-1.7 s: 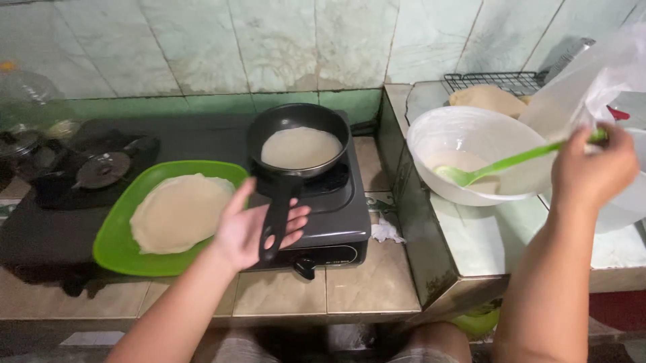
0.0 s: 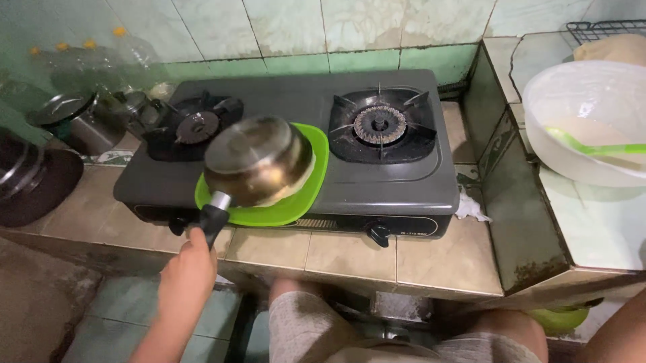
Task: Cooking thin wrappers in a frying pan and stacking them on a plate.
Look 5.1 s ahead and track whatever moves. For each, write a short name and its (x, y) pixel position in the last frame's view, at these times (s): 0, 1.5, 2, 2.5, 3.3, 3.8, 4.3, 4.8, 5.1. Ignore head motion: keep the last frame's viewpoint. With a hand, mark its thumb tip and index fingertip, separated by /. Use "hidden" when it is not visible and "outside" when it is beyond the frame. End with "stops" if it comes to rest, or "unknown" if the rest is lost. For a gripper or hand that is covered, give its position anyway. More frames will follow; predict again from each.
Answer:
black frying pan: (256, 163) (202, 116) (326, 78) (383, 97) (381, 109) stops
left hand: (215, 250)/(196, 246) (215, 227)/(201, 229) (323, 167)/(319, 177) (383, 151)/(381, 159) (377, 142)/(389, 156) (439, 193)/(444, 209) (526, 151)/(524, 146) (517, 174)/(525, 167) (518, 175)/(522, 174)

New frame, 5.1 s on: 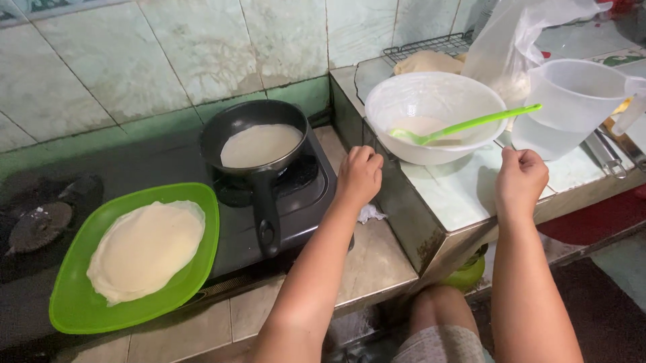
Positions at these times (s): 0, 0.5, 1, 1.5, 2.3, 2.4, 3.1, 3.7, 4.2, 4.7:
left hand: (377, 168)/(378, 166) (375, 167)/(376, 167) (374, 167)/(374, 165) (370, 166)/(370, 163) (368, 166)/(370, 155) (367, 165)/(370, 155) (370, 161)/(371, 156) (383, 182)/(390, 181) (159, 254)/(159, 241) (59, 232)/(51, 241)

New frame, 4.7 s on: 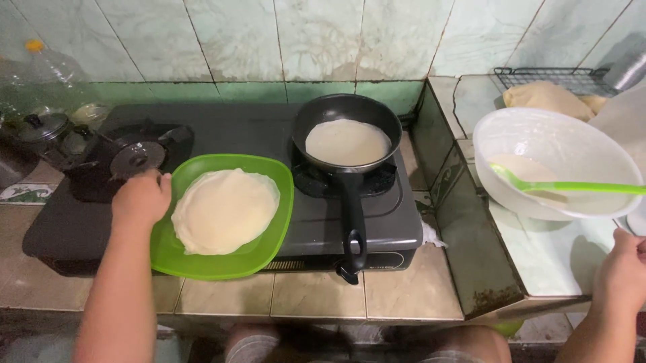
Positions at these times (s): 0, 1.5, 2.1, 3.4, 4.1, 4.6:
left hand: (167, 176)/(157, 181) (164, 191)/(156, 191) (160, 223)/(147, 209) (200, 203)/(196, 201) (194, 199)/(192, 192) (234, 179)/(236, 164)
right hand: (620, 238)/(611, 242) (591, 292)/(586, 289) (284, 290)/(286, 277) (273, 215)/(273, 206) (265, 188)/(270, 189) (269, 188)/(270, 184)

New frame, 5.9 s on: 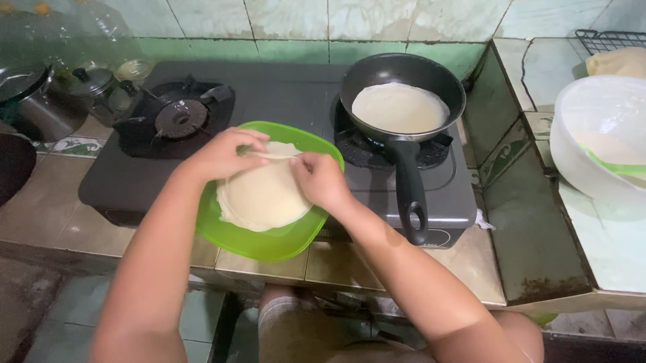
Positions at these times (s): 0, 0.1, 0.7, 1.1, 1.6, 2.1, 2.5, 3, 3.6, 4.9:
thin cooked wrapper: (264, 190) (264, 189) (252, 197) (201, 240) (205, 210) (243, 189) (245, 176) (272, 176) (273, 183) (279, 188)
left hand: (264, 162)/(265, 154) (258, 157)/(263, 151) (217, 174)/(226, 169) (151, 202)/(163, 197) (155, 175)/(163, 172) (203, 152)/(211, 151) (205, 143)/(214, 140) (269, 134)/(267, 134) (281, 147)/(279, 146) (305, 143)/(312, 146)
right hand: (292, 162)/(294, 164) (290, 162)/(291, 165) (265, 189)/(263, 193) (212, 234)/(203, 229) (233, 194)/(222, 193) (268, 161)/(259, 167) (271, 154)/(262, 159) (302, 148)/(300, 156) (310, 163)/(311, 156) (314, 157)/(313, 147)

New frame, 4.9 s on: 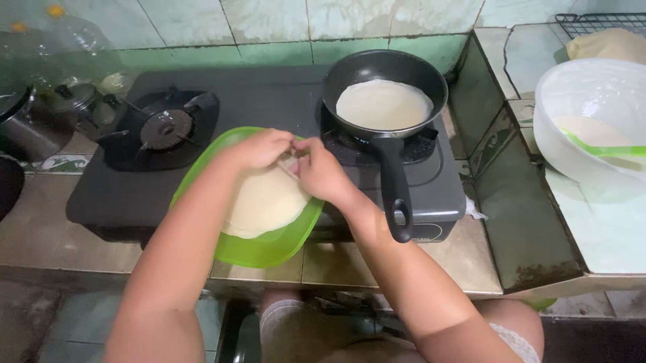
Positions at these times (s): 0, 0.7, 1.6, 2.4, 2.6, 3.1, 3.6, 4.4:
left hand: (290, 145)/(298, 147) (296, 165)/(298, 161) (278, 166)/(296, 146) (282, 157)/(285, 154) (272, 161)/(286, 139) (251, 163)/(251, 155) (243, 163)/(246, 154) (259, 160)/(258, 137)
right hand: (299, 160)/(298, 149) (311, 174)/(315, 154) (295, 174)/(300, 168) (288, 174)/(298, 172) (289, 168)/(294, 168) (306, 163)/(297, 157) (278, 156)/(275, 152) (277, 153)/(276, 152)

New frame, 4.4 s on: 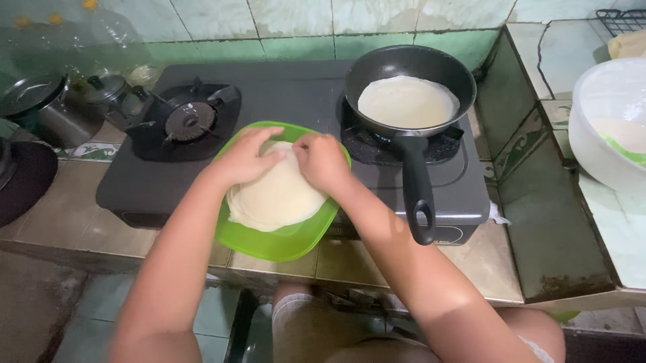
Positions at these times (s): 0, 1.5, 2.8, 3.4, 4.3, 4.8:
thin cooked wrapper: (276, 188) (248, 242) (228, 198) (266, 177) (279, 175) (277, 179)
left hand: (281, 155)/(280, 132) (215, 207)/(229, 205) (205, 159)/(217, 165) (252, 135)/(258, 140) (274, 132)/(272, 136) (272, 129)/(269, 125)
right hand: (299, 149)/(298, 148) (259, 223)/(255, 225) (246, 177)/(239, 186) (282, 147)/(281, 152) (300, 147)/(302, 150) (312, 145)/(310, 139)

